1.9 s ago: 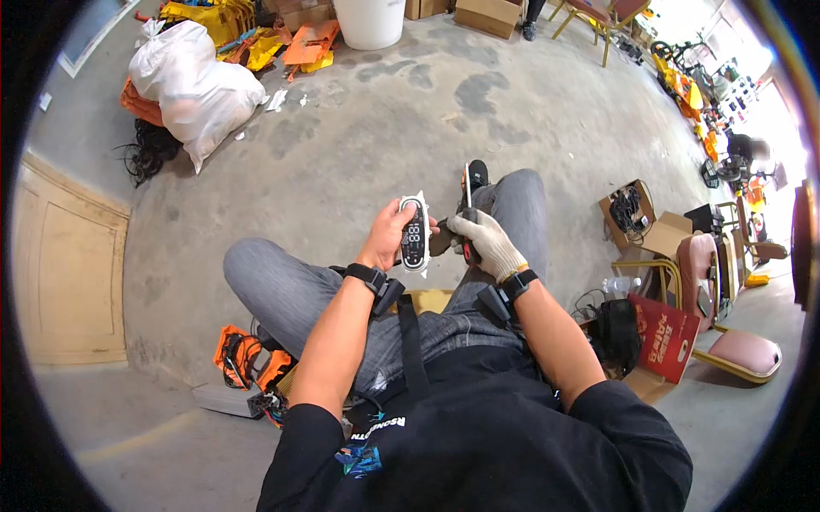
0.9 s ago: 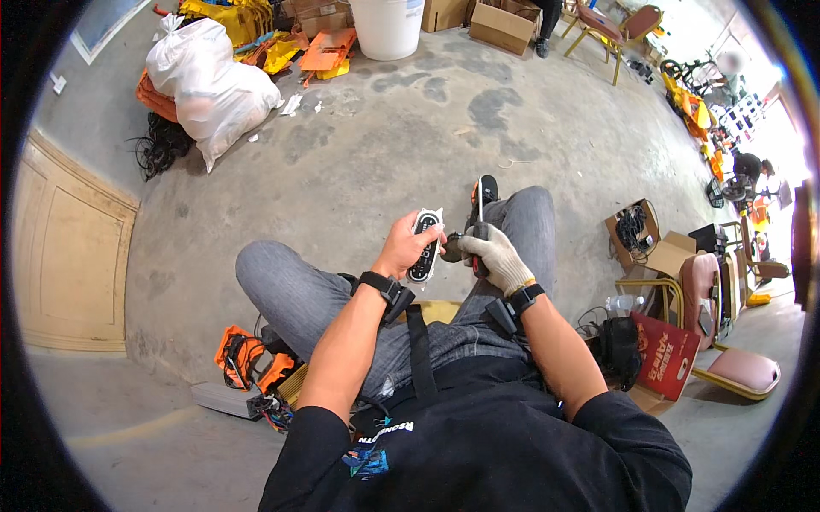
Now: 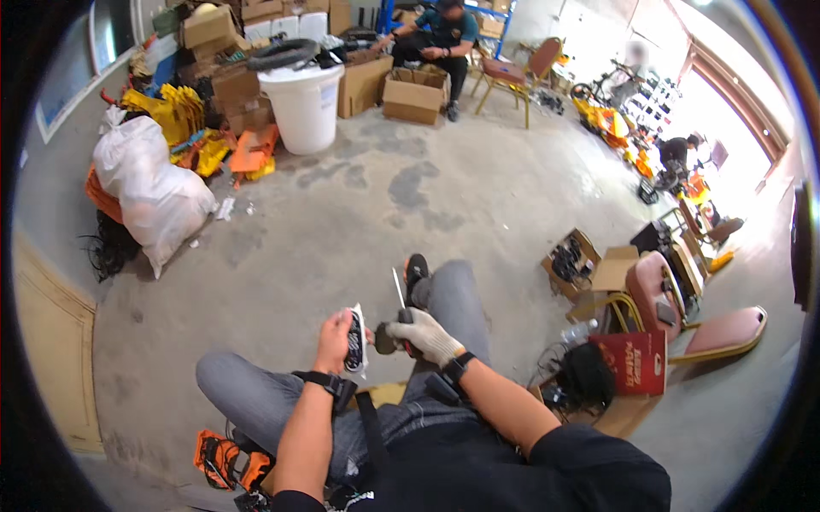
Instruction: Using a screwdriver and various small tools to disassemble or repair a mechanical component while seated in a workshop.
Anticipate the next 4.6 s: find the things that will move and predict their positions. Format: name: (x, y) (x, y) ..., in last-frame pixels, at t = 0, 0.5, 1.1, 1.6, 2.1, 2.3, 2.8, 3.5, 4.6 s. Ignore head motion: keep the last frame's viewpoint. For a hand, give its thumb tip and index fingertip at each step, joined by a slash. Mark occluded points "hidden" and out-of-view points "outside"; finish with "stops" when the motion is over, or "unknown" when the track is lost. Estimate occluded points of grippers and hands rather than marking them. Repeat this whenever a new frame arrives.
oval digital display unit with cable: (355, 342) (353, 340) (354, 342) (355, 341) (355, 339) (357, 340) (357, 332) (362, 337) (374, 335)
dark oval plastic cover: (386, 338) (385, 339) (385, 341) (385, 341) (386, 340) (386, 343) (386, 340) (386, 346) (380, 356)
left hand: (348, 308)/(359, 320) (342, 306)/(358, 318) (360, 313)/(361, 321) (359, 310)/(362, 319) (349, 304)/(361, 319) (347, 306)/(362, 320) (340, 295)/(364, 311) (333, 298)/(369, 314) (382, 314)/(388, 319)

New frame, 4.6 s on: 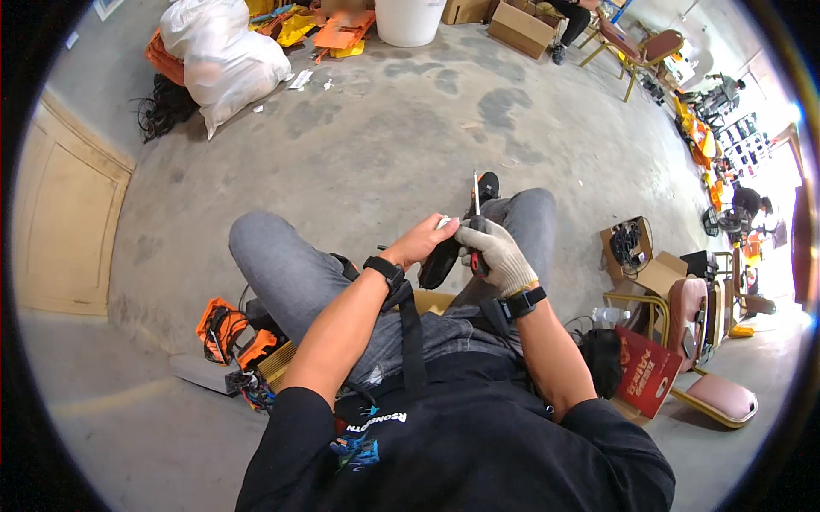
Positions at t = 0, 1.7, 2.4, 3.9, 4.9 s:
dark oval plastic cover: (439, 261) (439, 261) (439, 254) (427, 234) (425, 232)
red and black screwdriver: (478, 229) (480, 233) (479, 230) (453, 242) (447, 243)
left hand: (457, 218)/(457, 227) (457, 247)/(459, 233) (456, 242)/(457, 230) (423, 201)/(432, 206) (422, 202)/(428, 207)
right hand: (462, 226)/(462, 235) (464, 228)/(461, 236) (467, 222)/(463, 229) (436, 244)/(436, 250) (432, 250)/(432, 245)

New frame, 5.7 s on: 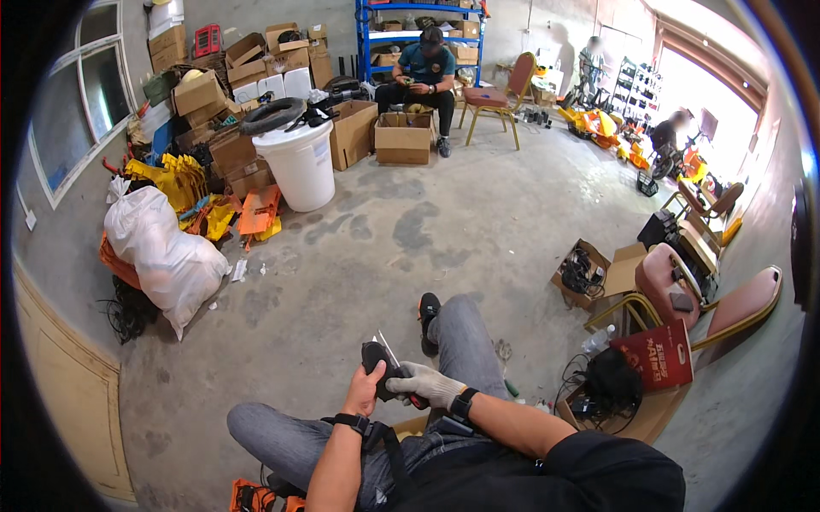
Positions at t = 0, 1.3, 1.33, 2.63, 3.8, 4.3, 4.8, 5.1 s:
oval digital display unit with cable: (378, 369) (376, 369) (377, 369) (380, 373) (396, 357) (394, 361) (395, 365) (401, 367)
dark oval plastic cover: (378, 369) (377, 369) (378, 369) (380, 373) (395, 357) (393, 361) (395, 365) (401, 367)
red and black screwdriver: (401, 374) (400, 376) (401, 376) (401, 373) (415, 363) (413, 364) (413, 368) (420, 371)
right hand: (389, 383)/(391, 381) (389, 384)/(390, 386) (389, 385)/(390, 386) (391, 383)/(389, 380) (399, 365)/(398, 360) (398, 370)/(398, 366) (400, 374)/(399, 370) (405, 378)/(404, 374)

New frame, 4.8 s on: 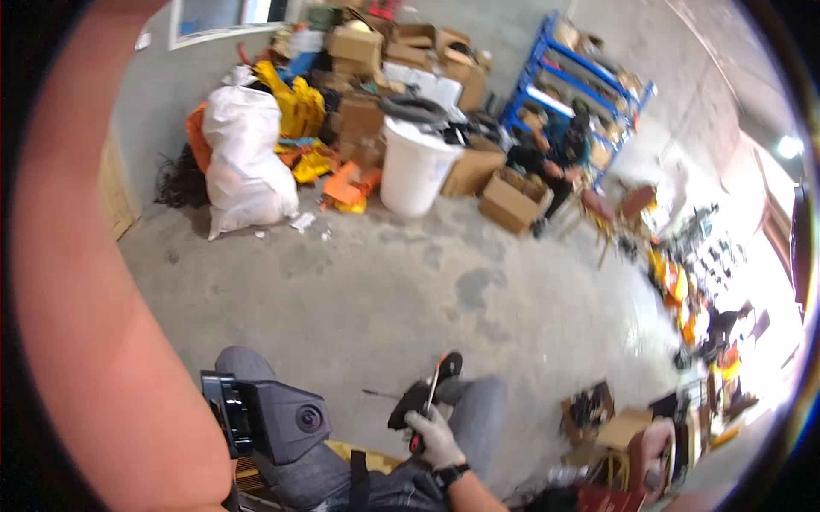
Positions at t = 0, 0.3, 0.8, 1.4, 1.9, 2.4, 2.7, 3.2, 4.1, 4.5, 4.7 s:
oval digital display unit with cable: (410, 403) (415, 409) (413, 405) (407, 411) (411, 402) (409, 403) (416, 400) (408, 402) (393, 401) (397, 418) (390, 418)
dark oval plastic cover: (410, 403) (415, 409) (411, 405) (407, 411) (410, 402) (409, 403) (415, 400) (410, 402) (393, 401) (399, 417) (393, 418)
right hand: (410, 414)/(410, 409) (414, 420)/(414, 415) (413, 415)/(414, 409) (405, 424)/(405, 416) (411, 412)/(413, 407) (410, 413)/(412, 408) (415, 409)/(416, 407) (409, 413)/(410, 408) (401, 418)/(399, 416) (425, 403)/(422, 401) (417, 407)/(417, 400)

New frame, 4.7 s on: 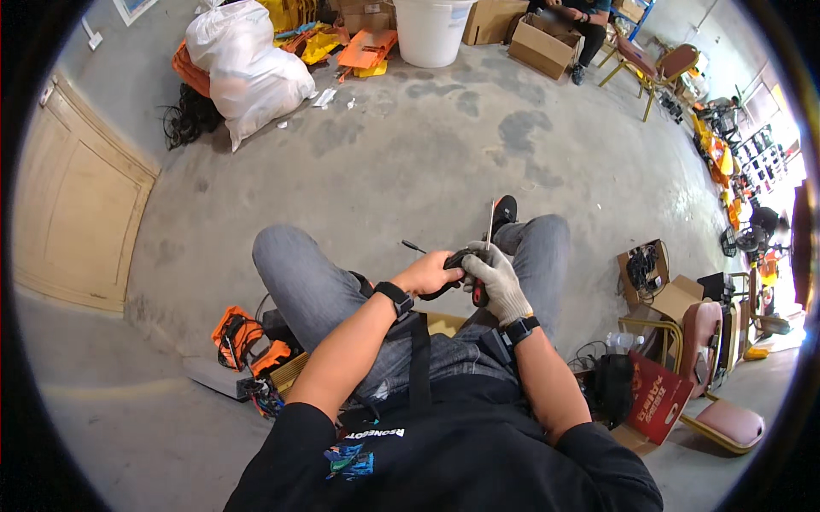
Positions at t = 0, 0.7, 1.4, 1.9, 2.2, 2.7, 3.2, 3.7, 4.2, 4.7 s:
oval digital display unit with cable: (443, 273) (445, 276) (435, 236) (381, 209) (377, 221) (383, 226) (382, 227) (384, 226) (383, 226) (389, 221)
dark oval plastic cover: (446, 273) (449, 274) (438, 232) (384, 203) (378, 216) (385, 223) (383, 224) (385, 223) (386, 220) (391, 214)
red and black screwdriver: (484, 260) (483, 264) (496, 227) (457, 218) (467, 278) (473, 308) (472, 308) (472, 302) (466, 254) (473, 256)
left hand: (464, 273)/(467, 272) (467, 277)/(466, 281) (452, 237)/(452, 241) (395, 199)/(397, 204) (390, 219)/(392, 219) (401, 226)/(400, 223) (398, 227)/(399, 224) (400, 227)/(401, 223) (398, 224)/(400, 218) (405, 220)/(409, 212)
right hand: (470, 256)/(469, 249) (468, 261)/(465, 257) (485, 224)/(482, 218) (452, 221)/(454, 224) (465, 281)/(466, 285) (471, 312)/(474, 315) (469, 312)/(473, 314) (469, 304)/(472, 306) (471, 254)/(464, 252) (484, 261)/(470, 251)

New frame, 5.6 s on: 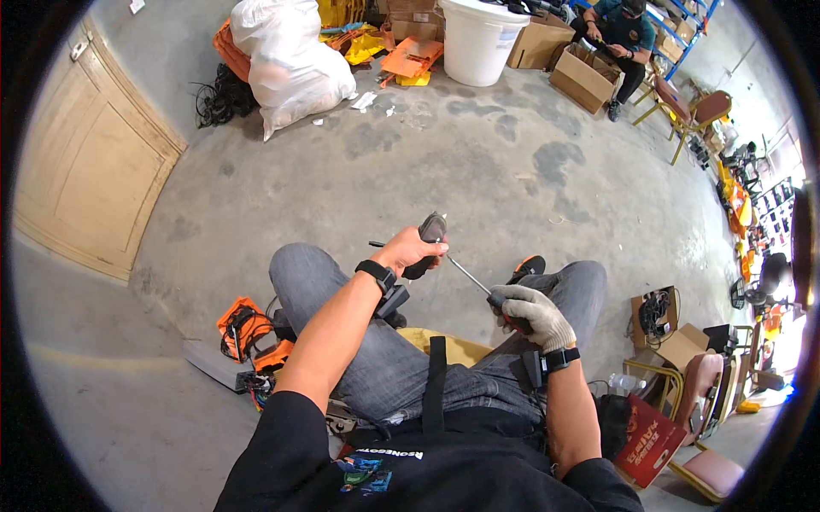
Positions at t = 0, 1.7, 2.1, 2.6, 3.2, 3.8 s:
red and black screwdriver: (496, 300) (494, 295) (496, 292) (493, 283) (504, 280) (498, 275)
right hand: (508, 307)/(493, 295) (508, 308)/(497, 288) (513, 298)/(504, 283) (522, 281)/(514, 274) (521, 294)/(526, 274) (519, 285)/(519, 271)

